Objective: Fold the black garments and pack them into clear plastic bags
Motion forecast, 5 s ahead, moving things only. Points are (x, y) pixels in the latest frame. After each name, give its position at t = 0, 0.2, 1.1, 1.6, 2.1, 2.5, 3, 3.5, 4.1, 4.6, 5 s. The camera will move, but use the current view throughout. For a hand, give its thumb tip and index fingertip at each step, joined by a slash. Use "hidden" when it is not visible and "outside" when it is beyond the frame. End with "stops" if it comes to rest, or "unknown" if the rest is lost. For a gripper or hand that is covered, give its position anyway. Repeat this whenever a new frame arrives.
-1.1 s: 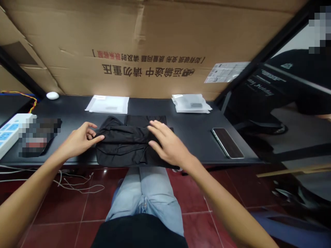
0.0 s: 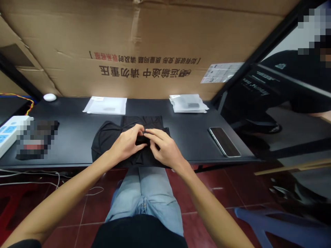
black garment: (143, 138) (140, 136) (146, 134) (145, 136) (147, 133) (146, 139) (145, 138) (147, 134) (138, 159) (136, 163) (143, 147)
clear plastic bag: (105, 105) (105, 105) (105, 105) (105, 105) (105, 105) (105, 105) (108, 106) (115, 106) (140, 123) (142, 130) (143, 128)
left hand: (145, 143)/(144, 132) (139, 140)/(134, 130) (143, 139)/(142, 134) (142, 136)/(135, 134) (147, 134)/(142, 133) (145, 127)/(141, 131) (103, 113)/(105, 108) (110, 110)/(111, 110) (122, 128)/(128, 127) (133, 135)/(134, 133) (135, 133)/(140, 135)
right hand: (152, 140)/(143, 134) (149, 144)/(140, 140) (149, 147)/(144, 146) (161, 141)/(151, 140) (160, 146)/(152, 140) (154, 141)/(148, 140) (155, 140)/(142, 133) (157, 133)/(142, 123) (144, 163)/(130, 160) (139, 166)/(128, 165) (146, 148)/(136, 147)

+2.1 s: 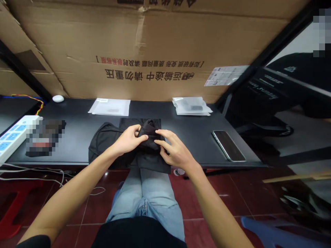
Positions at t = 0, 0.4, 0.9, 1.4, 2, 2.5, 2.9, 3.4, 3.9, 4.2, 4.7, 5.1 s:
black garment: (149, 134) (148, 141) (147, 139) (149, 135) (140, 160) (137, 163) (145, 149) (146, 135) (142, 132) (140, 131) stops
clear plastic bag: (110, 107) (110, 107) (112, 107) (118, 108) (142, 124) (145, 131) (145, 129) (151, 121) (146, 122) (145, 122) stops
left hand: (149, 136)/(144, 135) (147, 128)/(143, 132) (107, 114)/(109, 110) (114, 112)/(114, 111) (125, 129)/(131, 128) (135, 136)/(137, 134) (138, 135)/(142, 136) (136, 128)/(142, 127) (134, 126)/(136, 124) (132, 125)/(135, 123) (133, 128)/(137, 127) (126, 125)/(120, 133)
right hand: (162, 147)/(154, 142) (156, 142)/(150, 141) (157, 142)/(144, 135) (159, 134)/(145, 124) (145, 164)/(132, 160) (140, 167)/(130, 165) (148, 149)/(138, 148) (155, 132)/(148, 122) (150, 135)/(142, 122) (148, 134)/(139, 125) (146, 132)/(145, 134) (138, 132)/(137, 115)

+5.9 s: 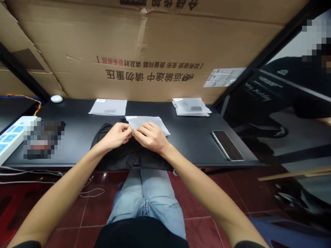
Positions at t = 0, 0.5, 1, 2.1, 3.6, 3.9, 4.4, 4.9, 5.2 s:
black garment: (132, 150) (132, 150) (132, 150) (132, 150) (132, 150) (132, 150) (134, 140) stops
clear plastic bag: (147, 125) (143, 125) (143, 125) (140, 124) (193, 104) (190, 104) stops
left hand: (137, 130)/(128, 135) (133, 125)/(123, 133) (134, 126)/(127, 134) (126, 126)/(121, 134) (145, 154)/(150, 141) (145, 153)/(151, 140) (130, 119)/(130, 112) (124, 118)/(122, 116) (122, 119)/(121, 115)
right hand: (136, 134)/(135, 135) (141, 134)/(138, 135) (147, 134)/(145, 135) (154, 131)/(155, 135) (188, 108)/(185, 106) (185, 112)/(182, 107) (159, 116)/(159, 111) (157, 115)/(159, 116) (161, 118)/(164, 117)

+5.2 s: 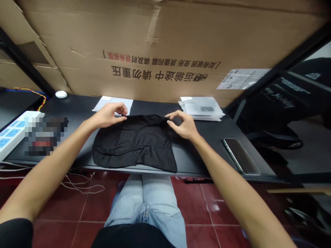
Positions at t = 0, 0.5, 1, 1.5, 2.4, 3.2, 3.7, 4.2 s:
black garment: (136, 143) (136, 147) (136, 146) (134, 147) (136, 138) (131, 136) (132, 135) (141, 138)
left hand: (126, 119)/(125, 115) (123, 137)/(127, 133) (114, 172)/(127, 142) (95, 168)/(104, 164) (103, 133)/(100, 134) (107, 132)/(99, 132) (108, 121)/(101, 110) (143, 142)/(144, 124)
right hand: (167, 121)/(171, 120) (170, 139)/(165, 138) (168, 167)/(159, 140) (173, 168)/(165, 161) (169, 124)/(173, 132) (147, 150)/(149, 129) (109, 161)/(115, 138) (152, 139)/(145, 136)

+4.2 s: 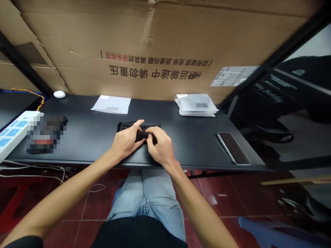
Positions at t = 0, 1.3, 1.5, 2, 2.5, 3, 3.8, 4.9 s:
black garment: (141, 134) (147, 132) (147, 129) (148, 133) (150, 139) (158, 139) (150, 142) (147, 139)
clear plastic bag: (112, 105) (112, 105) (112, 105) (112, 105) (112, 105) (114, 105) (138, 120) (146, 123)
left hand: (143, 138)/(143, 121) (144, 131)/(142, 127) (157, 144)/(151, 139) (146, 132)/(136, 136) (153, 135)/(147, 133) (115, 114)/(114, 109) (135, 128)/(138, 126) (141, 132)/(142, 131)
right hand: (150, 135)/(144, 132) (157, 135)/(154, 133) (163, 137)/(155, 129) (161, 143)/(149, 138) (158, 148)/(153, 147) (168, 143)/(156, 140) (154, 145)/(142, 141) (154, 137)/(143, 134)

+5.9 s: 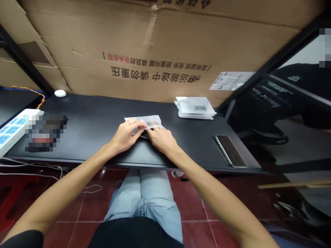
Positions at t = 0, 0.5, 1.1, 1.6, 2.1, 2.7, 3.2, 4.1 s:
left hand: (142, 129)/(146, 128) (136, 134)/(141, 135) (140, 138)/(142, 134) (140, 138)/(145, 124) (135, 130)/(133, 119) (130, 135)/(126, 142) (133, 134)/(126, 139) (131, 127)/(122, 135)
right hand: (150, 132)/(143, 124) (144, 141)/(148, 140) (144, 141)/(145, 123) (138, 141)/(142, 120) (140, 139)/(143, 121) (132, 140)/(134, 141) (134, 138)/(135, 139) (144, 136)/(142, 137)

